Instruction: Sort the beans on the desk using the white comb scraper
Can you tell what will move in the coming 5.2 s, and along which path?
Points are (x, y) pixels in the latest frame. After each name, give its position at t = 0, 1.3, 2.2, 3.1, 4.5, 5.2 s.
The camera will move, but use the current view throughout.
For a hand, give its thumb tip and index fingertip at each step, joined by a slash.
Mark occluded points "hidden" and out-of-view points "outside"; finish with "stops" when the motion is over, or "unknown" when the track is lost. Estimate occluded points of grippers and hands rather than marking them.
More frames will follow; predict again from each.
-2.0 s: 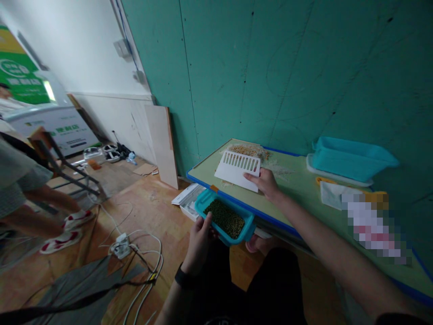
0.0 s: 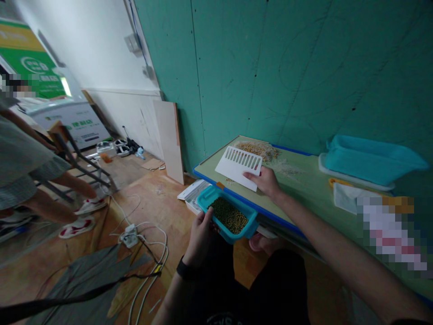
white comb scraper: (239, 168) (240, 168) (234, 169) (233, 170) stops
small teal container of beans: (227, 214) (227, 214) (223, 212) (221, 211) stops
left hand: (215, 207)/(214, 215) (214, 207)/(212, 216) (210, 204)/(210, 212) (208, 203)/(209, 211) (206, 201)/(207, 209) (207, 201)/(208, 208)
right hand: (243, 174)/(246, 171) (244, 174)/(248, 172) (239, 177)/(243, 174) (238, 178)/(241, 175) stops

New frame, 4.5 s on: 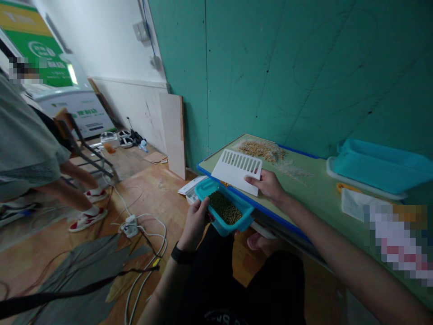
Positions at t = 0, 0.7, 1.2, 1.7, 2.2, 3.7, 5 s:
white comb scraper: (237, 171) (238, 172) (248, 170) (257, 164) (257, 167) (256, 172) (264, 187)
small teal container of beans: (224, 207) (224, 207) (226, 209) (228, 211) (229, 211) (228, 211) (236, 214)
left hand: (211, 197)/(210, 206) (211, 197)/(211, 205) (212, 202)/(213, 210) (217, 209)/(218, 217) (218, 209)/(218, 217) (219, 209)/(219, 216) (224, 204)/(223, 217)
right hand: (245, 178)/(246, 176) (244, 179)/(247, 177) (254, 178)/(257, 177) (264, 171)/(268, 169) (267, 172)/(269, 171) (266, 177)/(266, 174) (272, 197)/(275, 196)

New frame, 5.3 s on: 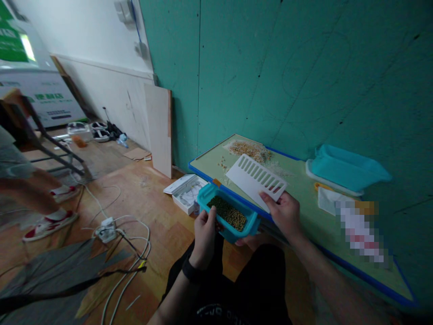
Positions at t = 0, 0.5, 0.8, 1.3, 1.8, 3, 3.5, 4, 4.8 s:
white comb scraper: (256, 181) (212, 180) (242, 181) (268, 174) (256, 170) (246, 168) (241, 168) stops
small teal container of beans: (228, 213) (219, 214) (225, 214) stops
right hand: (259, 193)/(262, 192) (230, 196)/(221, 187) (253, 196)/(250, 192) (274, 185)/(276, 188) (261, 178)/(263, 180) (252, 175)/(254, 175) (248, 176)/(249, 174) stops

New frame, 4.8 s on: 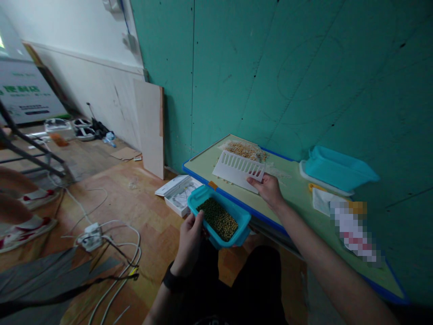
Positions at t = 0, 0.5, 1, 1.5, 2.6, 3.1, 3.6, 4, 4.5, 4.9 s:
white comb scraper: (239, 171) (237, 173) (236, 173) (237, 181) (209, 186) (220, 181) (242, 179) (235, 174) (231, 168) (241, 164)
right hand: (246, 178)/(247, 176) (246, 181)/(246, 177) (244, 181)/(245, 178) (245, 189)/(245, 186) (229, 203)/(216, 191) (239, 200)/(228, 186) (248, 193)/(248, 199) (239, 188)/(238, 195) (233, 181)/(231, 185) (243, 178)/(241, 181)

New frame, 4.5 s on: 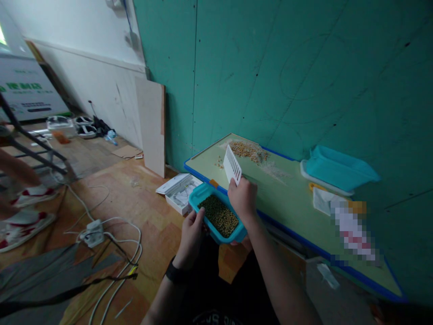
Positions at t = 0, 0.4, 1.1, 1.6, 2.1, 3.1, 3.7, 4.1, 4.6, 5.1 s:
white comb scraper: (232, 166) (242, 162) (273, 168) (231, 160) (272, 170) (282, 173) (227, 146) (225, 150) (221, 151) (219, 153)
small teal container of beans: (219, 214) (219, 214) (220, 214) (220, 214) (220, 214) (220, 215) (212, 213) (206, 209) (200, 199) (199, 197)
left hand: (207, 207)/(206, 214) (207, 208)/(206, 215) (207, 209)/(207, 215) (207, 210)/(205, 217) (208, 211)/(208, 213) (207, 211)/(207, 216) (199, 211)/(199, 220) (191, 204)/(193, 210) (186, 192)/(185, 197) (186, 189)/(186, 194)
right hand: (234, 180)/(232, 183) (244, 177)/(242, 179) (276, 180)/(279, 184) (243, 176)/(237, 171) (280, 182)/(279, 182) (289, 179)/(290, 178) (232, 153)/(235, 152) (230, 155)/(232, 153) (228, 157)/(229, 152) (226, 159)/(226, 153)

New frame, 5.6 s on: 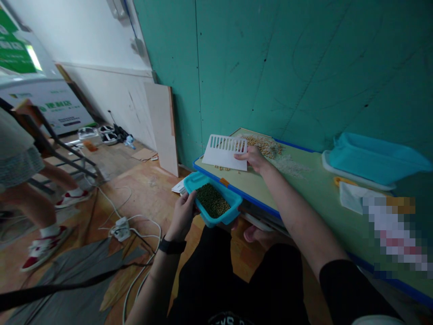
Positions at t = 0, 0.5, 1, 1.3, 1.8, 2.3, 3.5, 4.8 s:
white comb scraper: (226, 153) (224, 155) (235, 158) (254, 161) (288, 186) (264, 175) (255, 170) (235, 171)
small teal container of beans: (212, 200) (215, 201) (218, 205) (221, 207) (237, 216) (225, 212) (210, 199) (212, 201)
left hand: (198, 191)/(198, 197) (201, 193)/(199, 201) (205, 197)/(203, 205) (208, 199)/(207, 206) (222, 206)/(219, 214) (210, 202)/(208, 212) (196, 190)/(197, 198) (197, 193)/(197, 200)
right hand: (233, 158)/(233, 152) (233, 160)/(233, 155) (244, 163)/(243, 158) (262, 168)/(263, 163) (294, 193)/(295, 189) (267, 183)/(270, 182) (259, 176)/(263, 174) (242, 181)/(239, 179)

